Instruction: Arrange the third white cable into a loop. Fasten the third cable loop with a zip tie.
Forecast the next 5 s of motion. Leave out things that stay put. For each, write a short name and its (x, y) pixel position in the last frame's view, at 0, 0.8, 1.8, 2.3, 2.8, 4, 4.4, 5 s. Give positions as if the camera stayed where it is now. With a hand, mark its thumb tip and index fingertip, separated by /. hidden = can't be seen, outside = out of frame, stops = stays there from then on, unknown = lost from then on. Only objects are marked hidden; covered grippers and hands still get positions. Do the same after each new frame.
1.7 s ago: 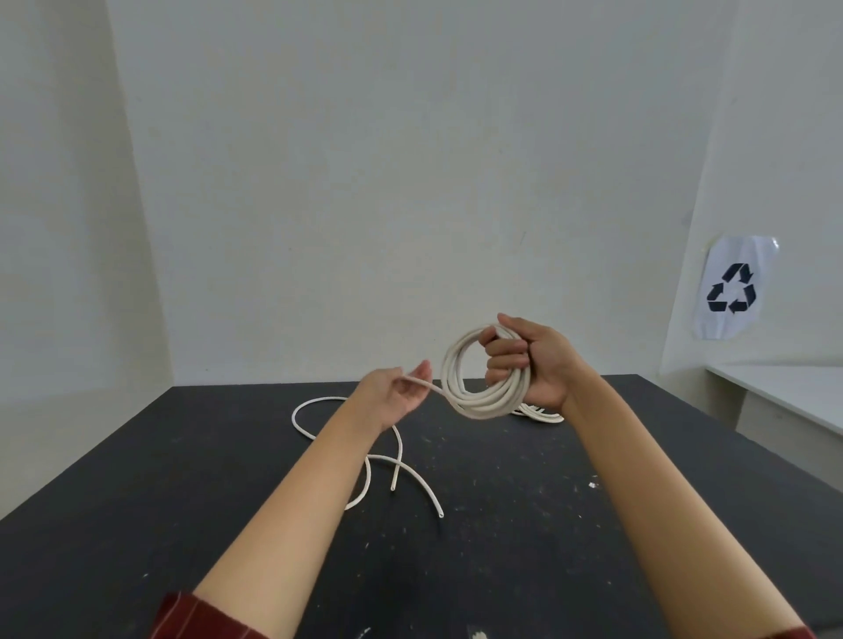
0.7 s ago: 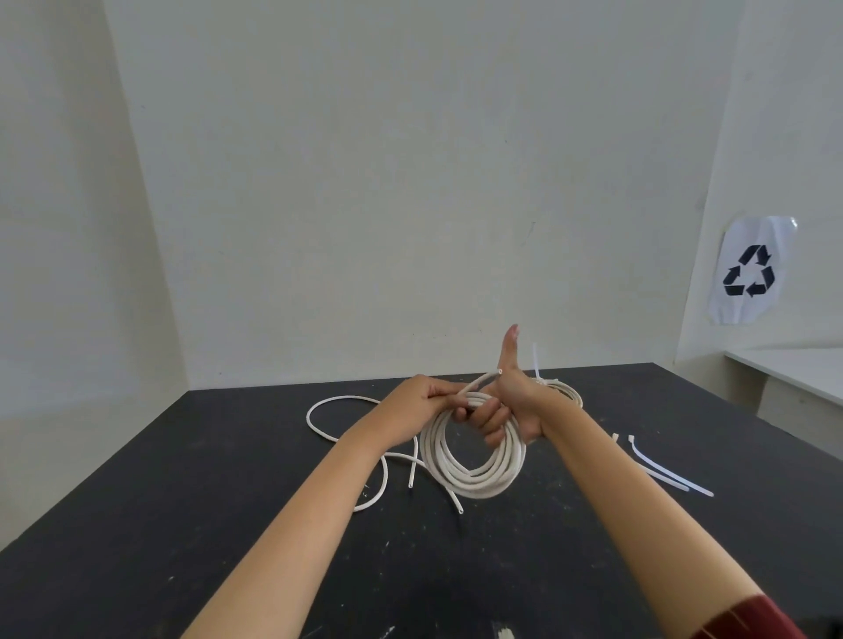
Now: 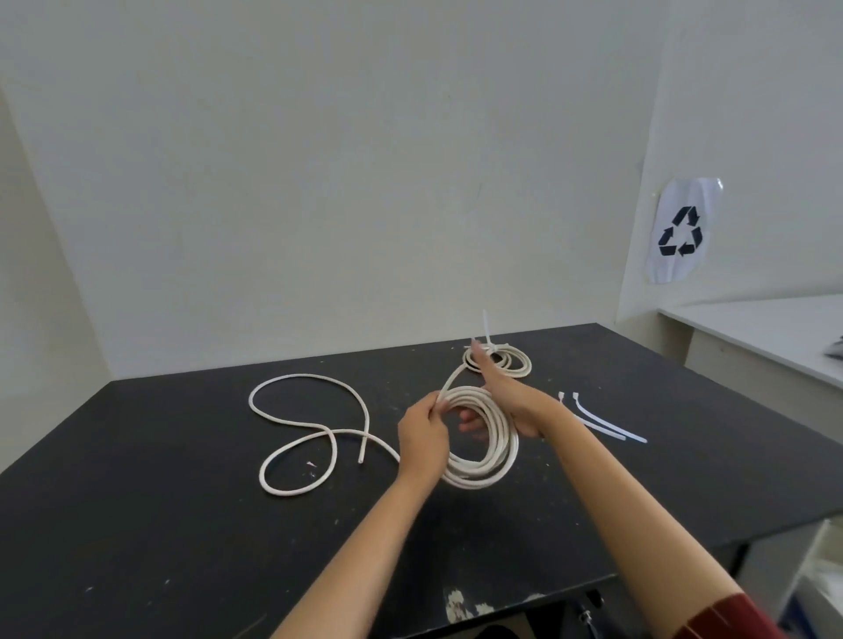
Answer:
thick white cable coil: (477, 436) (498, 453) (499, 444) (498, 444) (492, 440) (485, 436) stops
white zip tie: (591, 424) (591, 424) (604, 419) (520, 362) (479, 374) (452, 391) (459, 375) (454, 374)
left hand: (440, 401)/(459, 402) (479, 413)/(486, 420) (476, 415)/(484, 426) (473, 415)/(484, 427) (465, 407)/(480, 421) (461, 403)/(480, 413) (467, 398)/(481, 395) (464, 398)/(457, 376)
right hand: (471, 341)/(453, 414) (483, 406)/(467, 406) (558, 399)/(556, 394) (525, 359)/(518, 359) (487, 398)/(481, 402) (477, 422)/(478, 418) (477, 407)/(475, 396) (474, 395)/(475, 380)

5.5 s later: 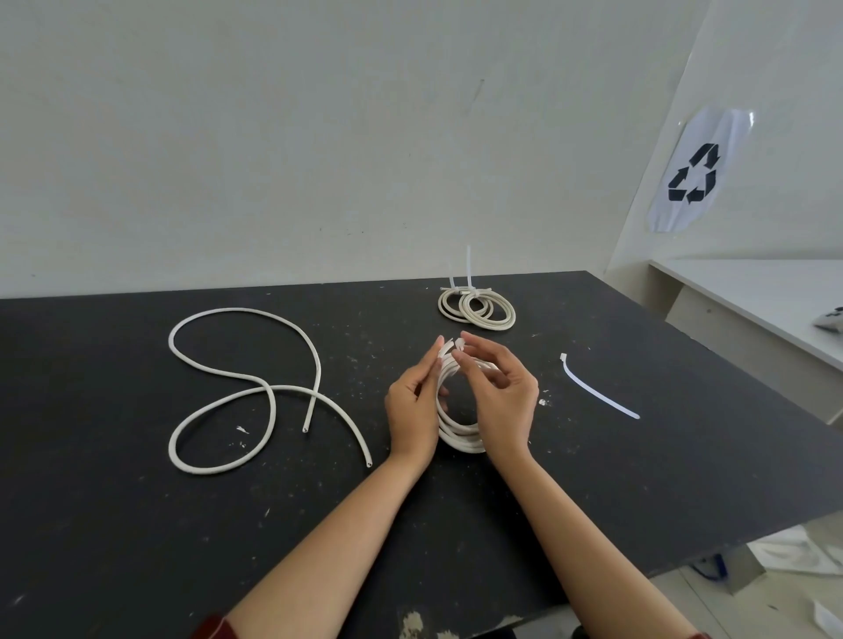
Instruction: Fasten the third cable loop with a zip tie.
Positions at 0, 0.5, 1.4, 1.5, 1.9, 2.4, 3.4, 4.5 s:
thick white cable coil: (461, 408) (461, 410) (471, 413) (470, 414) (470, 413) (470, 414) (468, 415) (457, 359)
white zip tie: (456, 347) (451, 349) (451, 370) (451, 371) (451, 365) (445, 350) (449, 348) (468, 310)
left hand: (440, 364)/(443, 339) (439, 365)/(446, 341) (439, 356)/(456, 360) (440, 356)/(454, 360) (443, 350)/(455, 352) (442, 352)/(457, 359) (442, 356)/(457, 372) (425, 345)/(437, 350)
right hand: (460, 355)/(466, 336) (456, 356)/(459, 337) (459, 353)/(451, 353) (462, 352)/(448, 351) (467, 342)/(451, 339) (468, 329)/(450, 329) (453, 334)/(445, 329) (491, 335)/(477, 337)

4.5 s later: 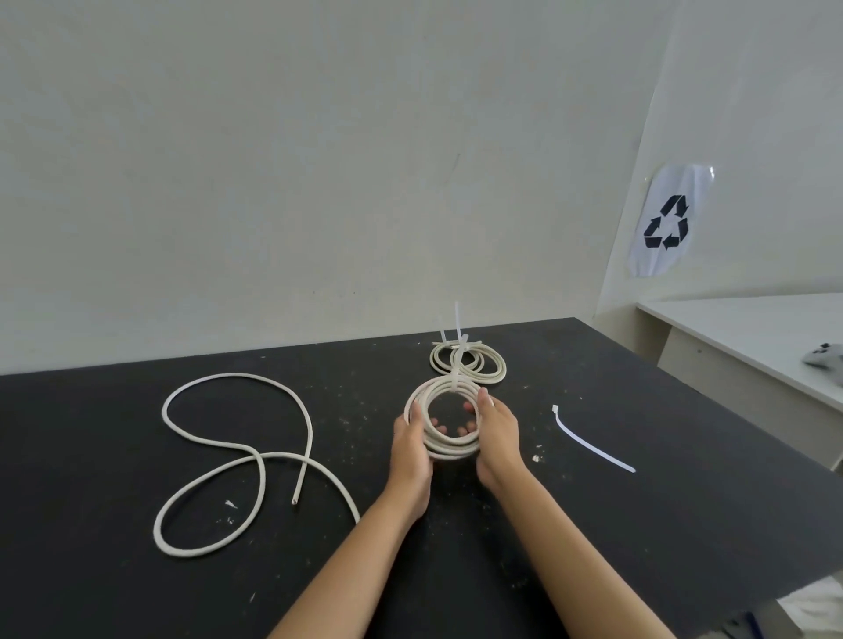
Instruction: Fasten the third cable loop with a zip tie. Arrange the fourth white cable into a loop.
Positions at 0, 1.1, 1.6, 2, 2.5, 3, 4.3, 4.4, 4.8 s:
thick white cable coil: (448, 418) (445, 362) (441, 365) (435, 382) stops
shorter white cable: (248, 456) (248, 456) (248, 456) (248, 456) (248, 456) (253, 459) (267, 458) (257, 432) (272, 364)
white zip tie: (456, 368) (460, 331) (457, 338) stops
left hand: (415, 405)/(427, 409) (421, 354)/(413, 347) (408, 354)/(396, 351) (345, 366)/(348, 366) (219, 474)/(223, 482) (230, 515)/(243, 511) (234, 332)/(248, 342) (176, 290)/(203, 305) (150, 307)/(175, 311)
right hand: (480, 392)/(466, 394) (454, 360)/(472, 361) (455, 363)/(476, 353) (410, 384)/(409, 373) (313, 464)/(325, 453) (382, 459)/(362, 462) (259, 362)/(277, 336) (281, 416)/(282, 394) (330, 240)/(297, 235)

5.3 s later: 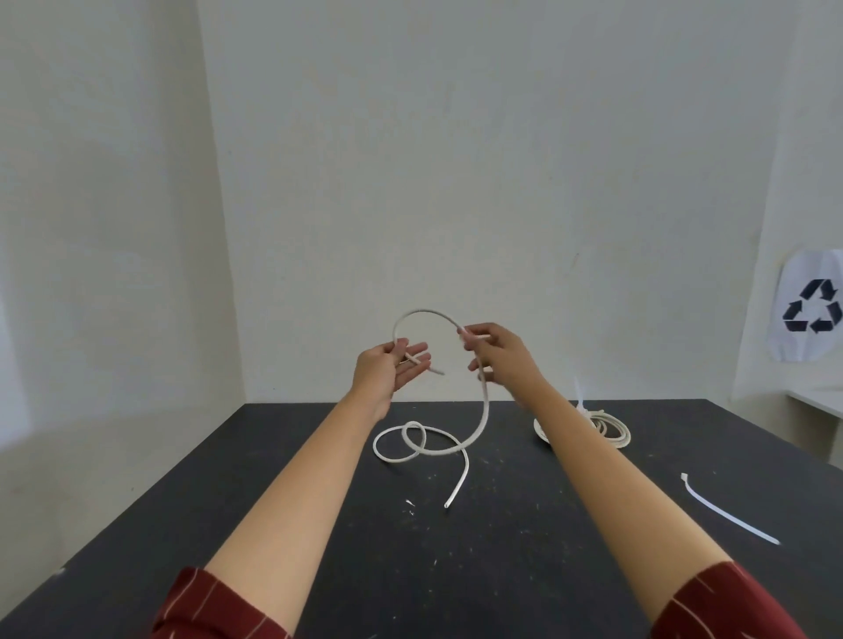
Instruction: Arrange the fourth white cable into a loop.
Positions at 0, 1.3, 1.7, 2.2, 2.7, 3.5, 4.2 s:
shorter white cable: (437, 398) (448, 433) (445, 437) (451, 447) (440, 444) (434, 444) (408, 339)
left hand: (405, 341)/(413, 345) (450, 375)/(439, 420) (439, 389)/(439, 412) (439, 411)/(461, 437) (408, 434)/(434, 426) (422, 418)/(444, 428) (377, 300)/(378, 306)
right hand: (462, 334)/(460, 336) (445, 404)/(454, 407) (442, 403)/(442, 398) (453, 421)/(453, 395) (446, 421)/(447, 418) (447, 386)/(433, 386) (397, 424)/(409, 411)

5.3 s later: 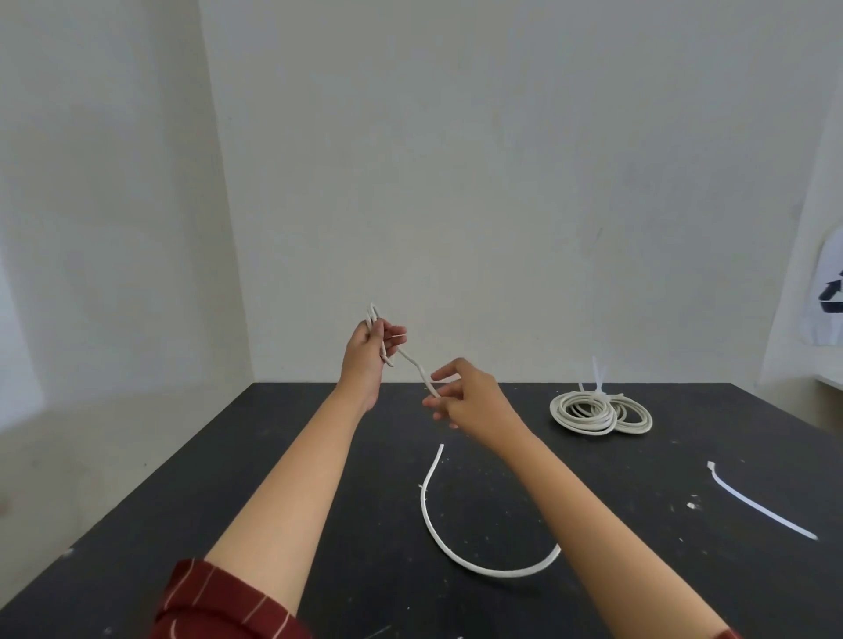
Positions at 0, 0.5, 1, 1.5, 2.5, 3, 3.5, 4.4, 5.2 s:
shorter white cable: (395, 350) (421, 380) (443, 395) (437, 356) (375, 341) (389, 375) (441, 408) (436, 365) (442, 394)
left hand: (377, 322)/(391, 328) (426, 361)/(437, 379) (434, 350)/(441, 373) (413, 317)/(417, 324) (336, 312)/(347, 317) (379, 330)/(392, 344) (456, 389)/(451, 410) (399, 332)/(402, 343) (417, 356)/(431, 360)
right hand: (433, 400)/(432, 382) (446, 367)/(430, 373) (448, 351)/(465, 349) (455, 357)/(453, 362) (421, 428)/(420, 406) (432, 384)/(413, 388) (447, 401)/(460, 385) (495, 397)/(492, 394) (452, 431)/(461, 425)

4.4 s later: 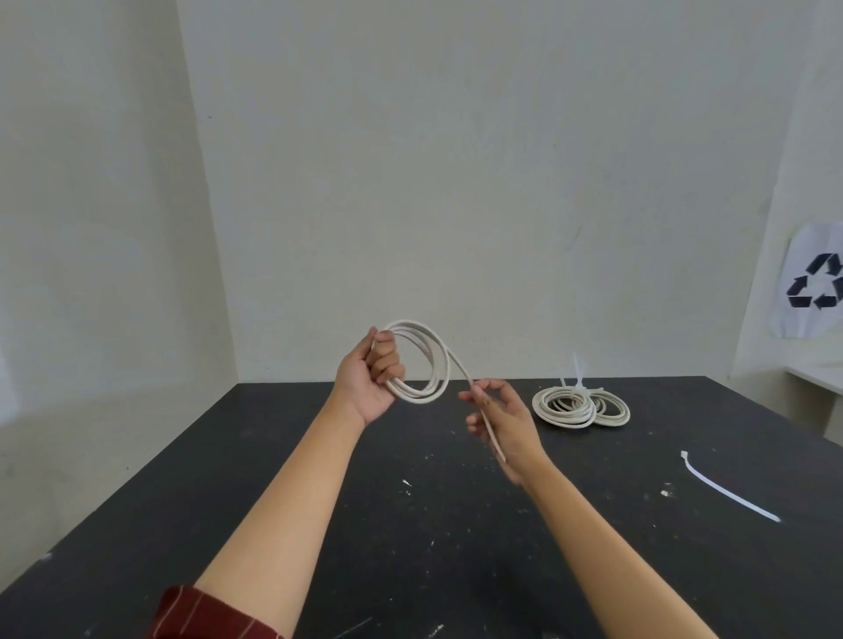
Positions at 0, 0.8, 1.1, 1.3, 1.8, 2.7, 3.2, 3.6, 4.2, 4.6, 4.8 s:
shorter white cable: (416, 361) (423, 389) (435, 388) (454, 398) (495, 415) (536, 461) (554, 467) (558, 463) (556, 468) (565, 473) (567, 472)
left hand: (380, 329)/(383, 340) (399, 353)/(412, 356) (419, 353)/(440, 355) (433, 367)/(459, 361) (489, 389)/(499, 393) (521, 424)/(522, 445) (541, 425)/(551, 442) (531, 418)/(542, 426) (532, 421)/(542, 433) (554, 435)/(557, 441) (549, 433)/(550, 446)
right hand: (474, 391)/(472, 389) (433, 425)/(442, 419) (448, 418)/(458, 419) (478, 400)/(474, 396) (518, 406)/(506, 376) (543, 427)/(529, 422) (561, 425)/(539, 423) (557, 422)/(542, 412) (565, 437)/(542, 423) (570, 440)/(552, 432) (564, 436)/(550, 427)

